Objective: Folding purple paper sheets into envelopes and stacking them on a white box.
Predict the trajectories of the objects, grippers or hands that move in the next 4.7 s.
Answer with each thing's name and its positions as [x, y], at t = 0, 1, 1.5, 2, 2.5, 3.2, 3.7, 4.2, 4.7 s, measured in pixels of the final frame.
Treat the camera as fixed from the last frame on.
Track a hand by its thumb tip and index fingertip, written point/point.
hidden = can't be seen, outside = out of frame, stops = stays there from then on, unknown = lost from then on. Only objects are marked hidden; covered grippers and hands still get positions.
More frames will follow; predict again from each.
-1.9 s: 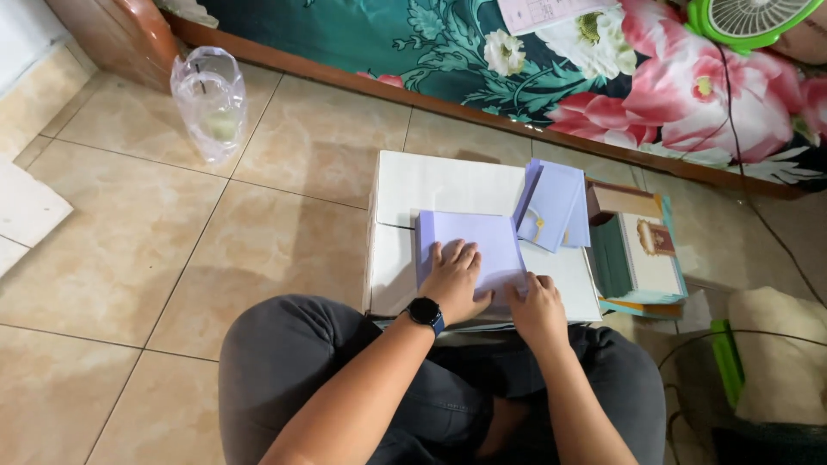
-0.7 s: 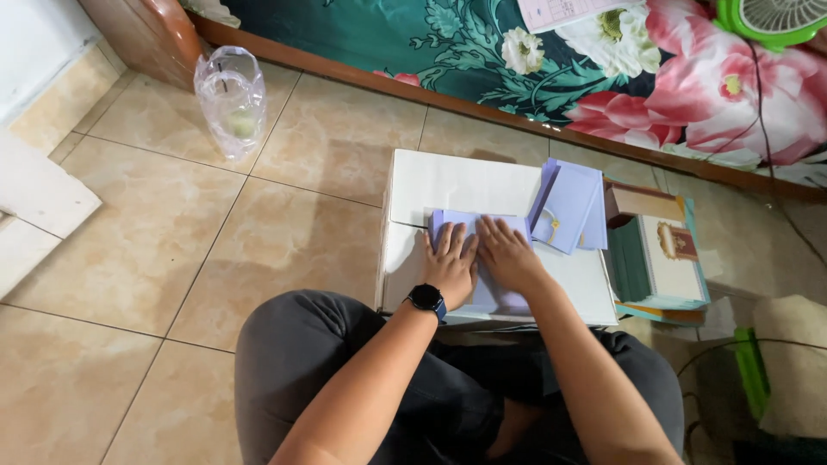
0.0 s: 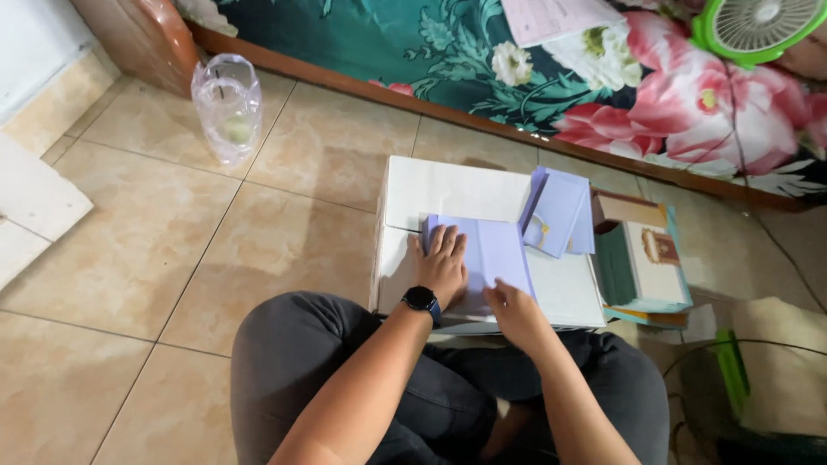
purple paper sheet: [481, 265] [474, 259] [470, 259] [473, 241] [570, 213] [558, 217] stops
purple paper sheet: hidden hidden hidden hidden [489, 260] [483, 258] [476, 259] stops
left hand: [458, 265]/[463, 237] [462, 287]/[472, 260] [480, 312]/[485, 273] [487, 276]/[496, 266] [504, 294]/[500, 265] [484, 264]/[480, 266] [443, 247]/[433, 200] [465, 269]/[465, 238] [463, 261]/[455, 233]
right hand: [484, 292]/[492, 284] [501, 255]/[498, 259] [523, 246]/[506, 256] [512, 252]/[493, 266] [577, 231]/[589, 231] [498, 288]/[496, 262] [468, 304]/[473, 281] [473, 257]/[469, 237] [474, 325]/[478, 287]

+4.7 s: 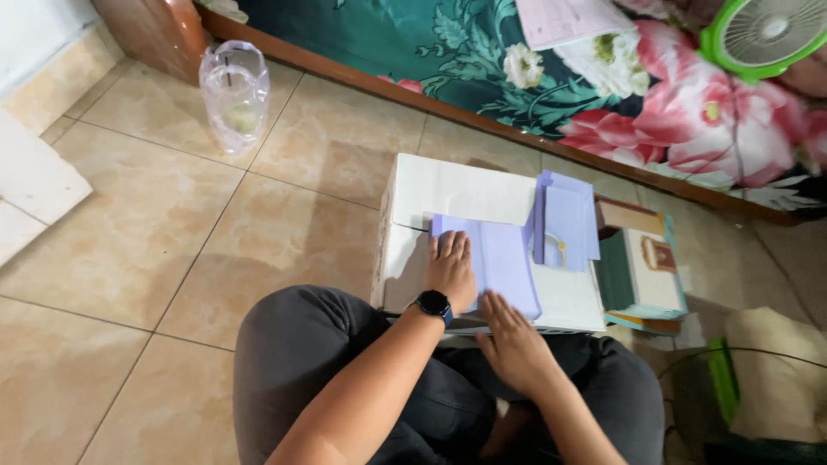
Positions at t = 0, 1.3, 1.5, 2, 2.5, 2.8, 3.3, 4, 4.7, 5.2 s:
purple paper sheet: [483, 266] [484, 265] [485, 265] [528, 231] [582, 227] stops
left hand: [470, 269]/[463, 240] [486, 323]/[484, 294] [491, 313]/[491, 281] [523, 296]/[522, 258] [504, 306]/[495, 268] [498, 301]/[484, 264] [501, 307]/[489, 264] [507, 285]/[490, 265] [485, 284]/[488, 265] [473, 276]/[480, 255]
right hand: [479, 335]/[485, 297] [513, 280]/[508, 276] [515, 278]/[509, 276] [549, 270]/[546, 262] [572, 276]/[590, 263] [518, 286]/[531, 282] [519, 295]/[536, 281] [529, 288]/[546, 265] [525, 285]/[508, 278] [481, 304]/[477, 297]

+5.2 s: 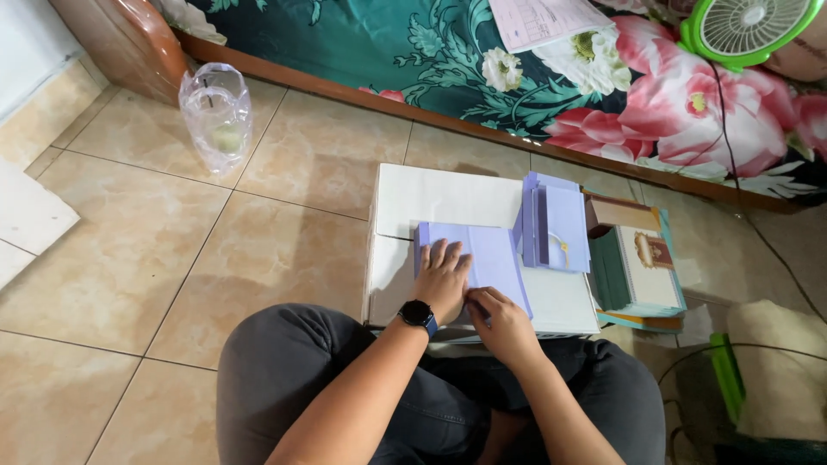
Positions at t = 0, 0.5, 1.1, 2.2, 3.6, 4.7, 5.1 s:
purple paper sheet: [473, 271] [469, 271] [473, 271] [478, 273] [572, 241] stops
left hand: [464, 280]/[469, 258] [460, 279]/[463, 254] [455, 275]/[456, 249] [452, 272]/[450, 246] [486, 302]/[478, 264] [486, 294]/[478, 266] [485, 293]/[477, 269]
right hand: [471, 308]/[467, 301] [472, 258]/[467, 231] [466, 297]/[466, 268] [480, 293]/[489, 297] [507, 295]/[529, 276] [517, 289]/[523, 289] [517, 290]/[526, 297]

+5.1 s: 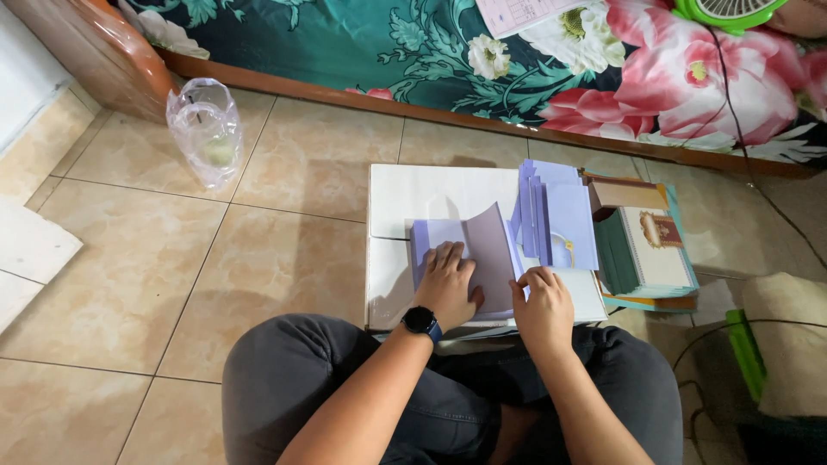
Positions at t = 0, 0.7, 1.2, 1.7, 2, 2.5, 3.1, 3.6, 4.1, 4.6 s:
purple paper sheet: [477, 262] [462, 263] [463, 271] [466, 273] [466, 272] [467, 267] [466, 269] [462, 267] [492, 256] [480, 240]
left hand: [480, 290]/[471, 267] [465, 274]/[469, 253] [460, 275]/[460, 250] [457, 275]/[454, 247] [455, 273]/[447, 243] [477, 281]/[465, 252] [484, 323]/[479, 281] [477, 284]/[480, 269] [500, 278]/[482, 233] [464, 259]/[453, 256]
right hand: [512, 284]/[522, 291] [496, 295]/[477, 291] [473, 295]/[464, 273] [472, 294]/[461, 262] [474, 335]/[478, 309] [483, 271]/[490, 268] [504, 271]/[494, 270] [505, 270]/[492, 271] [516, 269]/[509, 257] [498, 270]/[496, 261]

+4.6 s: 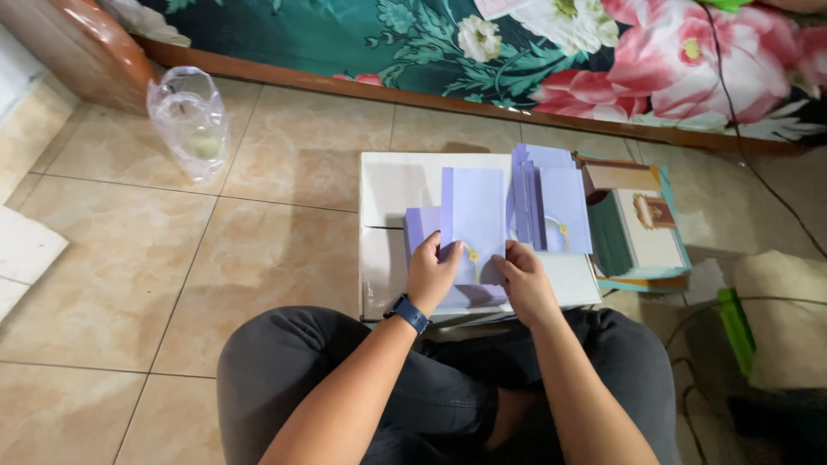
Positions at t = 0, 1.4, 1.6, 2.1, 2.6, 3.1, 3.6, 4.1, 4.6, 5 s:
purple paper sheet: [474, 226] [565, 219] stops
purple paper sheet: [459, 264] [472, 254] [472, 254] [472, 252] [475, 251] [473, 250] [462, 257] stops
left hand: [459, 246]/[448, 243] [487, 291]/[471, 252] [486, 291]/[471, 252] [487, 290]/[472, 252] [488, 290]/[473, 252] [487, 289]/[472, 249] [463, 272]/[484, 231] [463, 273]/[485, 232] [466, 275]/[480, 244] [463, 278]/[484, 241]
right hand: [494, 256]/[492, 247] [511, 270]/[519, 246] [511, 269]/[522, 243] [510, 269]/[513, 259] [512, 269]/[520, 252] [517, 262]/[518, 244] [493, 267]/[491, 252] [504, 262]/[500, 253] [506, 257]/[491, 254] [499, 258]/[491, 253]

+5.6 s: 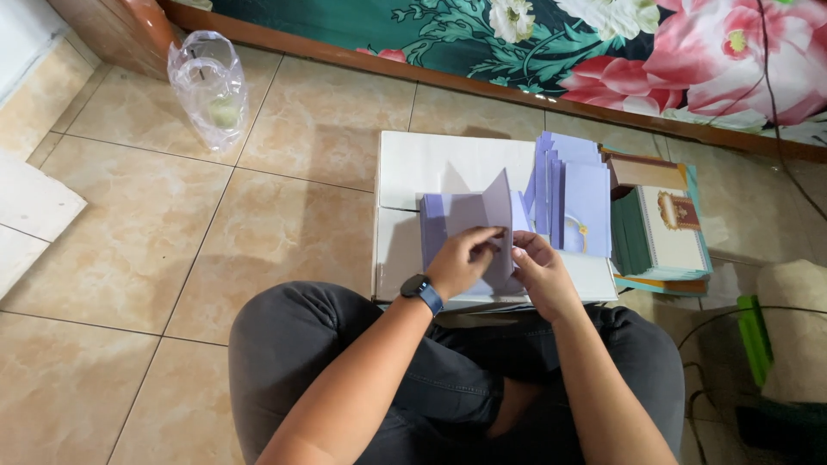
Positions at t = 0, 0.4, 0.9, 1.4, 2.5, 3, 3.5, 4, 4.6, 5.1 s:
purple paper sheet: [488, 236] [487, 237] [488, 235] [488, 242] [483, 244] [485, 243] [485, 239] [591, 206] [581, 209] [581, 209]
left hand: [492, 251]/[504, 232] [503, 243]/[496, 245] [486, 246]/[483, 215] [467, 243]/[467, 223] [472, 247]/[466, 216] [469, 248]/[465, 216] [477, 241]/[470, 209] [504, 270]/[498, 238] [496, 276]/[489, 237] [499, 274]/[488, 238]
right hand: [513, 251]/[510, 238] [499, 262]/[503, 238] [522, 261]/[524, 229] [495, 273]/[493, 251] [483, 252]/[479, 217] [485, 269]/[497, 256] [491, 250]/[493, 247] [612, 231]/[626, 221] [531, 257]/[540, 237] [532, 252]/[536, 244]

